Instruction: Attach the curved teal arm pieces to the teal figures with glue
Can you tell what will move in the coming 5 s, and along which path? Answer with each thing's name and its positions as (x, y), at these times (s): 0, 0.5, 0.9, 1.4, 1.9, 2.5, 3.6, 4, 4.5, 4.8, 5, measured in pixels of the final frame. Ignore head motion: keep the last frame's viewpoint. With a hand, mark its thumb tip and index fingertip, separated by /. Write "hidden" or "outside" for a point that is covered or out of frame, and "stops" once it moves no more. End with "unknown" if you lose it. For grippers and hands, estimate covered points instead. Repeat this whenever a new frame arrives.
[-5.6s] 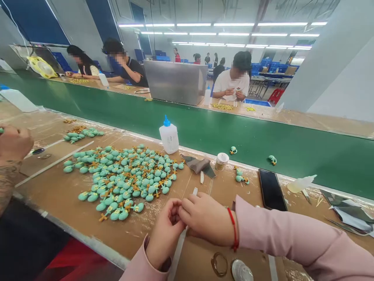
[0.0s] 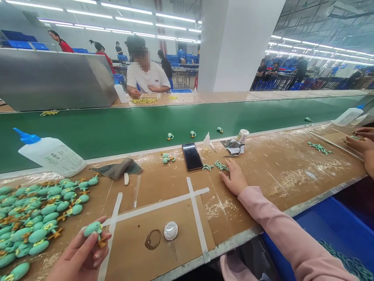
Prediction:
teal figure with orange legs: (95, 231) (87, 239) (96, 238) (115, 242) (115, 252) (105, 268) (139, 269) (132, 277) (113, 271) outside outside
curved teal arm piece: hidden hidden hidden hidden hidden hidden (152, 253) (153, 250) (176, 221) (175, 223) (174, 225)
bunch of curved teal arm pieces: (219, 166) (210, 170) (219, 192) (216, 197) (220, 197) stops
left hand: (108, 235)/(105, 220) (97, 242)/(99, 227) (108, 241)/(109, 225) (119, 251)/(121, 230) (110, 255)/(125, 233) (107, 250)/(111, 255) (146, 261)/(152, 277) (141, 271)/(144, 265) (113, 276)/(118, 256) outside/(95, 262) outside/(86, 273)
right hand: (221, 172)/(224, 162) (206, 172)/(205, 171) (223, 192)/(218, 188) (215, 201)/(214, 206) (205, 216)/(206, 221) (197, 217)/(204, 224) (148, 265)/(157, 259) (153, 253)/(158, 260) (173, 225)/(182, 229) (170, 228)/(181, 230) (170, 230)/(181, 232)

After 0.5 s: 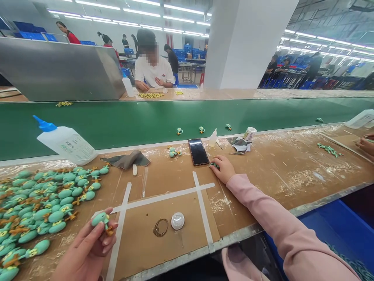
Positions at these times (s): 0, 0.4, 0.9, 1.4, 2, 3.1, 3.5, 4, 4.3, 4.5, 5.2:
teal figure with orange legs: (102, 221) (110, 221) (127, 226) (128, 235) (119, 248) (151, 251) (144, 257) (124, 252) (104, 260) (101, 264) (96, 276)
curved teal arm piece: hidden hidden hidden hidden hidden (163, 237) (164, 234) (183, 210) (182, 212) (181, 214) (184, 214)
bunch of curved teal arm pieces: (215, 165) (224, 187) (221, 192) (226, 191) stops
left hand: (111, 224)/(111, 211) (121, 224)/(121, 210) (132, 234)/(132, 215) (124, 236)/(136, 218) (120, 233)/(124, 236) (157, 244)/(162, 259) (152, 253)/(155, 248) (124, 257)/(129, 239) (111, 263)/(108, 243) (105, 272)/(101, 252) (99, 280)/(97, 265)
right hand: (212, 167)/(210, 166) (229, 187)/(223, 183) (220, 195)/(219, 200) (211, 208)/(212, 213) (203, 209)/(209, 216) (160, 248)/(168, 243) (165, 237)/(168, 244) (181, 214)/(189, 219) (178, 217)/(188, 219) (177, 219)/(188, 222) (183, 218)/(190, 221)

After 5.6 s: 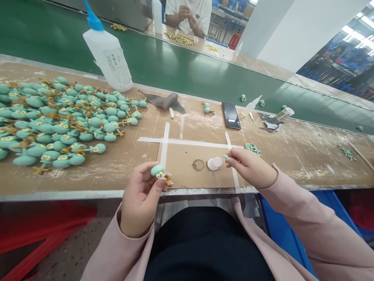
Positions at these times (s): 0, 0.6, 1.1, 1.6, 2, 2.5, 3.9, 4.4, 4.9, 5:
teal figure with orange legs: (160, 173) (163, 175) (167, 175) (188, 179) (203, 181) (208, 185) (230, 197) (228, 196) (227, 193) (227, 193)
curved teal arm piece: (226, 158) (223, 162) (224, 162) (224, 171) (223, 179) (226, 185) (237, 214) (236, 213) (234, 208) (233, 207)
left hand: (164, 178)/(159, 166) (166, 179)/(163, 167) (172, 181)/(166, 167) (194, 186)/(188, 167) (208, 189)/(201, 168) (214, 191)/(207, 172) (233, 219)/(236, 188) (233, 223)/(237, 191) (232, 217)/(238, 188) (232, 214)/(238, 187)
right hand: (227, 159)/(231, 164) (227, 161)/(229, 165) (227, 161)/(229, 166) (227, 168)/(221, 172) (224, 180)/(224, 186) (227, 189)/(228, 199) (240, 218)/(236, 201) (234, 213)/(234, 199) (231, 207)/(235, 197) (232, 206)/(236, 197)

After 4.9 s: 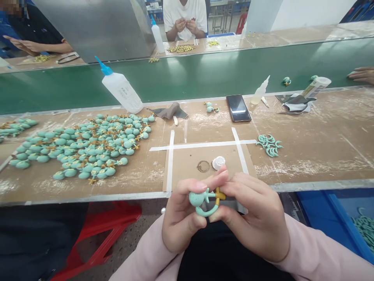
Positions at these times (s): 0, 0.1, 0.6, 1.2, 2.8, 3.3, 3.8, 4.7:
teal figure with orange legs: (202, 197) (202, 197) (204, 186) (200, 175) (178, 162) stops
teal figure with orange legs: (121, 162) (121, 162) (121, 162) (121, 162) hidden (141, 168) (154, 180) (177, 184)
curved teal arm piece: (208, 212) (207, 212) (210, 199) (205, 187) (178, 168) stops
curved teal arm piece: hidden hidden hidden hidden (261, 153) (261, 158) (257, 153) (221, 151)
left hand: (202, 221)/(204, 193) (203, 219)/(205, 192) (196, 201)/(197, 182) (198, 186)/(198, 164) unknown
right hand: (209, 211)/(217, 200) (210, 210)/(218, 200) (209, 201)/(217, 192) (222, 185)/(224, 177) (267, 155)/(265, 156) (263, 161)/(265, 161) (255, 158)/(259, 159) (220, 154)/(225, 157)

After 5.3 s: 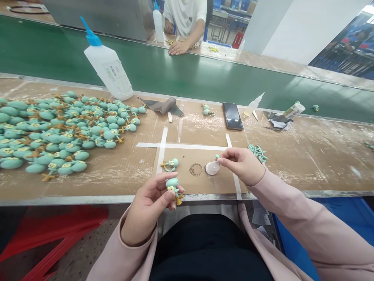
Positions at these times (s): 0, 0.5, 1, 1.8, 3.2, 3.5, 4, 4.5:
teal figure with orange legs: (173, 187) (174, 188) (172, 189) (175, 188) (194, 188) (197, 188) (202, 189) (201, 198)
curved teal arm piece: (217, 158) (217, 158) (221, 156) (222, 163) (212, 186) (214, 187) (213, 192) (200, 207)
left hand: (173, 190)/(176, 175) (174, 190)/(176, 176) (173, 191)/(175, 176) (175, 190)/(178, 175) (201, 195)/(195, 173) (204, 196)/(198, 175) (209, 199)/(205, 175) (207, 202)/(209, 189)
right hand: (218, 160)/(221, 164) (217, 160)/(221, 165) (222, 158)/(224, 162) (226, 165)/(228, 169) (215, 184)/(209, 189) (215, 188)/(213, 195) (216, 197)/(216, 207) (209, 202)/(216, 208)

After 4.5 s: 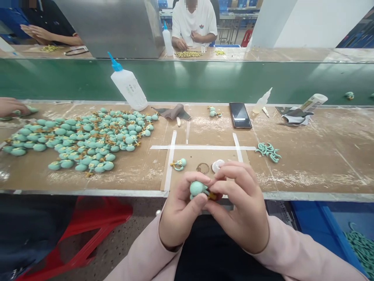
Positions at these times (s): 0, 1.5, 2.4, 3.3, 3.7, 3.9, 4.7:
teal figure with orange legs: (199, 190) (206, 172) (213, 177) (214, 188) (215, 193) stops
curved teal arm piece: (197, 197) (209, 181) (219, 187) (222, 199) (223, 205) stops
left hand: (204, 193)/(207, 182) (201, 167)/(210, 169) (211, 187)/(218, 170) (216, 205)/(221, 182) (216, 212)/(221, 185) (217, 214)/(222, 186) (218, 211)/(224, 185)
right hand: (206, 194)/(211, 198) (209, 181)/(210, 174) (215, 191)/(225, 178) (221, 202)/(224, 174) (223, 210)/(229, 180) (224, 212)/(230, 181) (227, 208)/(232, 180)

